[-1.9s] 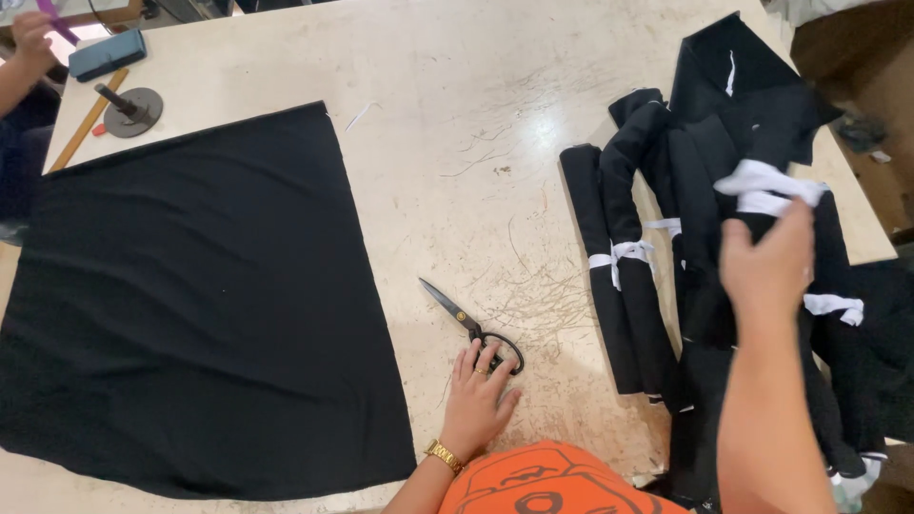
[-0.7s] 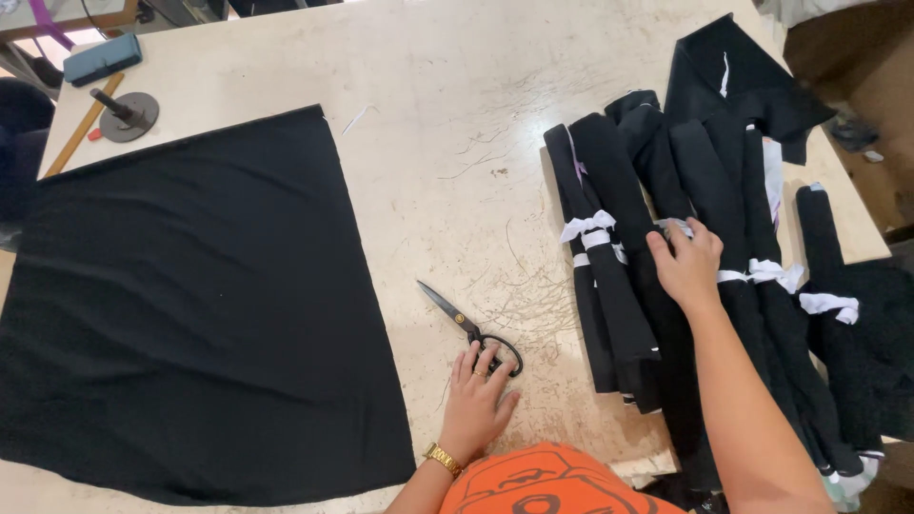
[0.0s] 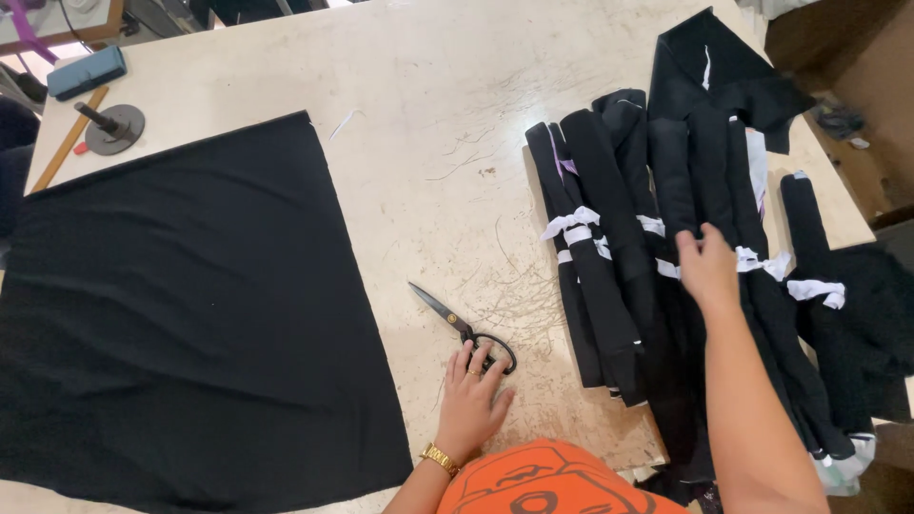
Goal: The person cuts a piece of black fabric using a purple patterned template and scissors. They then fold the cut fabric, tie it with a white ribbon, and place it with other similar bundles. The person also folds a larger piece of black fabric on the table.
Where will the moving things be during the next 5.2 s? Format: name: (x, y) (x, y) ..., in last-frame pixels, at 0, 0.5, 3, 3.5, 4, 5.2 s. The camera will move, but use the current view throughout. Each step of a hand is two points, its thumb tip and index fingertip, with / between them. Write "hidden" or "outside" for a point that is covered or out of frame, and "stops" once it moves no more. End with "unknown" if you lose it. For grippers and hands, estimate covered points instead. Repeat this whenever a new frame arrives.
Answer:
black-handled scissors: (461, 327) (461, 327) (388, 325) (318, 358) (202, 381) (192, 407)
large black fabric sheet: (193, 326) (193, 326) (191, 300) (147, 340) (97, 354) (99, 361)
notched black fabric piece: (718, 77) (718, 77) hidden (426, 256) (386, 362) (327, 460)
left hand: (512, 387)/(508, 360) (512, 387)/(508, 362) (394, 340)/(381, 301) (329, 371)/(310, 334) (221, 390)/(193, 364) (425, 453)/(429, 434)
right hand: (687, 232)/(708, 224) (736, 223)/(764, 228) unknown

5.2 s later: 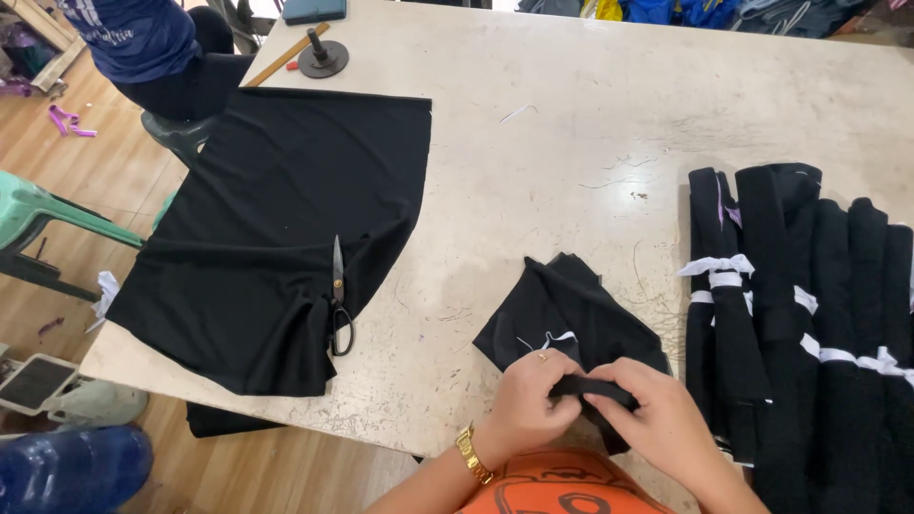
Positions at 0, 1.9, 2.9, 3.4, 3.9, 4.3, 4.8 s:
notched black fabric piece: (571, 336) (605, 407) (557, 284) (550, 312) (548, 319) (547, 294) (550, 286)
left hand: (573, 395)/(580, 380) (454, 385)/(459, 387) (427, 370)/(429, 370) (428, 368)/(431, 372) (434, 374)/(420, 377) (457, 274)/(454, 275) (469, 226)/(459, 216)
right hand: (590, 398)/(587, 383) (910, 478)/(895, 467) (711, 404)/(701, 401) (680, 408)/(674, 413) (672, 402)/(679, 417) (640, 292)/(637, 294) (646, 253)/(656, 248)

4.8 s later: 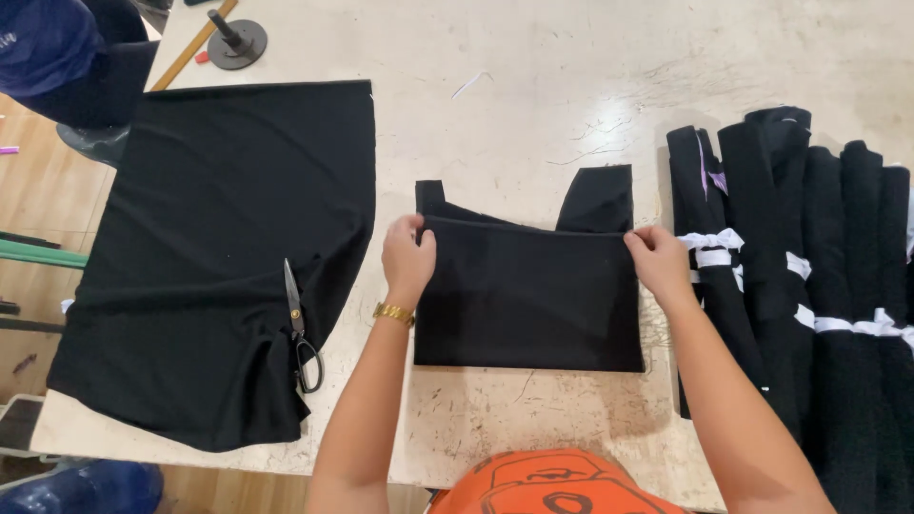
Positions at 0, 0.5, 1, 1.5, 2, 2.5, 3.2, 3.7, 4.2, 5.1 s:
short black bundle with purple insert and white tie: (713, 254) (713, 254) (713, 254) (713, 254) (713, 254) (713, 254) (744, 306) (798, 337) stops
thin black bundle with white tie: outside outside outside outside outside outside outside outside outside (868, 318)
left hand: (429, 235)/(416, 223) (504, 316)/(480, 272) (510, 322)/(482, 281) (430, 327)/(404, 303) (324, 368)/(297, 357) (362, 360)/(334, 344) (446, 390)/(421, 366) (445, 383)/(421, 365) stops
right hand: (627, 238)/(637, 230) (554, 317)/(581, 273) (554, 322)/(580, 278) (557, 323)/(590, 283) (605, 337)/(644, 299) (669, 368)/(698, 333) (734, 401)/(756, 370) (912, 423)/outside outside (893, 356)/(841, 362)

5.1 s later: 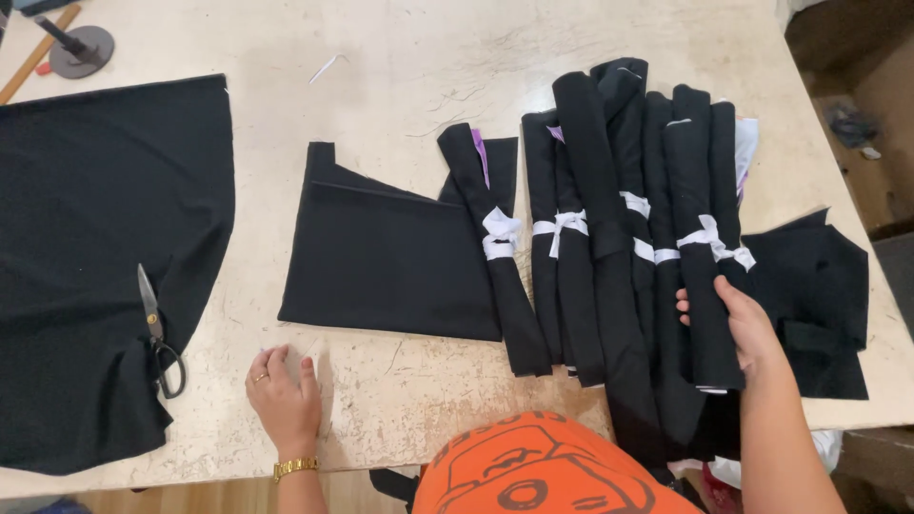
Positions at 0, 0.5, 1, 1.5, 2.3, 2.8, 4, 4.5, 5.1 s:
short black bundle with purple insert and white tie: (498, 246) (498, 246) (498, 246) (502, 223) (528, 220) (484, 255) (299, 356) stops
thin black bundle with white tie: (697, 243) (681, 210) (415, 296) (418, 286) (440, 280) (455, 275) (322, 352) stops
long black bundle with black tie: (611, 240) (611, 240) (611, 240) (611, 240) (611, 240) (611, 240) (769, 235) (699, 249) (750, 272)
left hand: (303, 358)/(283, 347) (334, 338)/(323, 327) (422, 282)/(419, 263) (391, 270)/(414, 253) (422, 273)/(438, 260) (426, 265)/(455, 252) (289, 371)/(326, 320) stops
right hand: (723, 275)/(687, 289) (668, 285)/(675, 254) (493, 310)/(491, 286) (512, 271)/(527, 222) (586, 276)/(547, 265) (519, 321)/(512, 265) (761, 266)/(785, 226) (679, 299)/(724, 255) (752, 315)/(786, 303)

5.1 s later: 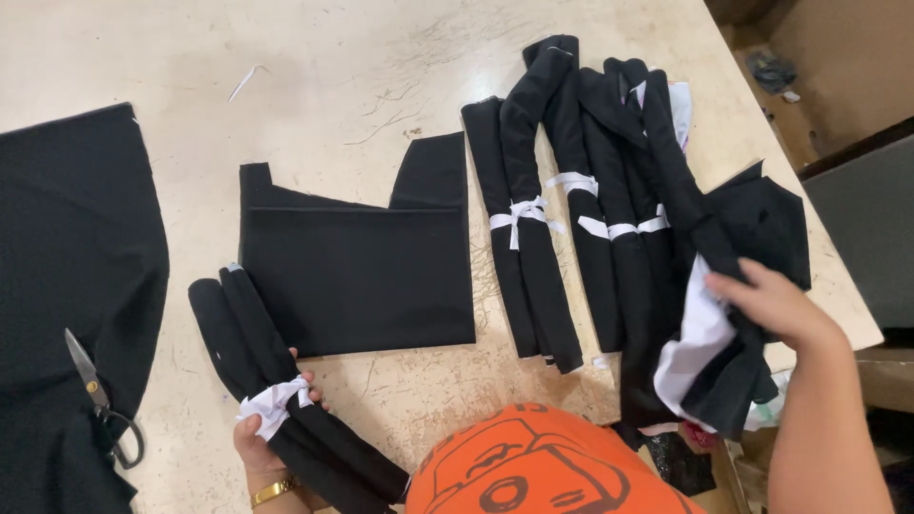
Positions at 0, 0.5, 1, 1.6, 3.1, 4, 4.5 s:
short black bundle with purple insert and white tie: (263, 411) (264, 412) (261, 414) (263, 414) (410, 49) (446, 33) (446, 33)
thin black bundle with white tie: (291, 390) (291, 391) (289, 391) (291, 392) (418, 26) (465, 22) (465, 22)
short black bundle with white tie: (500, 221) (500, 221) (500, 221) (503, 224) outside (476, 10) (476, 10)
medium black bundle with white tie: (528, 211) (530, 212) (683, 135) (633, 194) stops
long black bundle with black tie: (703, 231) (677, 198) stops
left hand: (258, 419)/(293, 355) (255, 421)/(290, 356) (254, 420)/(290, 357) (256, 422)/(287, 358) (402, 175)/(371, 142) (322, 361)/(269, 342) (325, 373)/(266, 357)
right hand: (712, 281)/(741, 263) (532, 279)/(555, 230) (682, 236)/(699, 157) (495, 297)/(526, 238) (431, 98)/(431, 41) (643, 103)/(644, 68) (733, 184)/(729, 170)

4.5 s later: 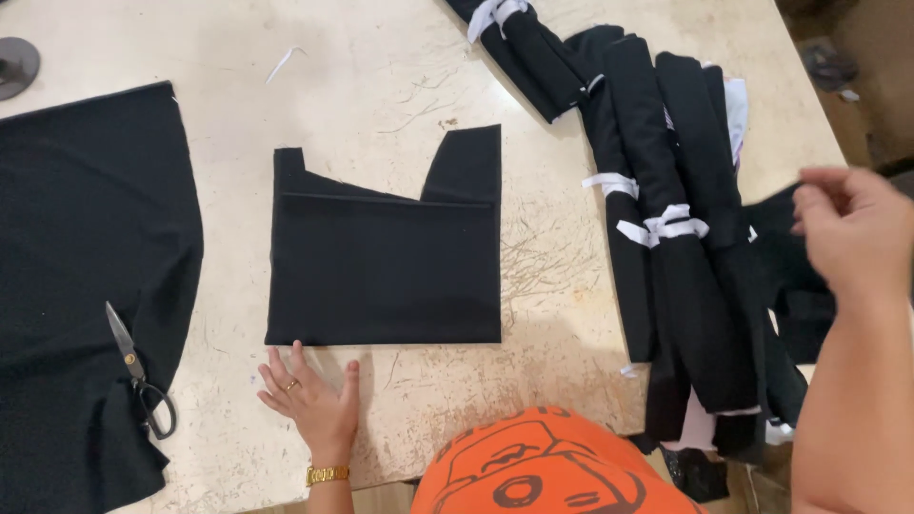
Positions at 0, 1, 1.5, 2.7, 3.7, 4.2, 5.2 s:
medium black bundle with white tie: (674, 226) (715, 195) (658, 221) (658, 223) (731, 242) stops
long black bundle with black tie: (728, 228) (722, 226) (719, 224) (787, 227) stops
left hand: (352, 362)/(296, 343) (356, 367)/(299, 346) (351, 369)/(300, 350) (352, 366)/(307, 346) (347, 370)/(306, 349) (352, 368)/(307, 345) (364, 387)/(332, 346)
right hand: (795, 196)/(791, 180) (694, 250)/(747, 208) (712, 252)/(757, 227) (645, 285)/(688, 241) (682, 328)/(699, 294) (674, 330)/(705, 285) (450, 361)/(457, 300)

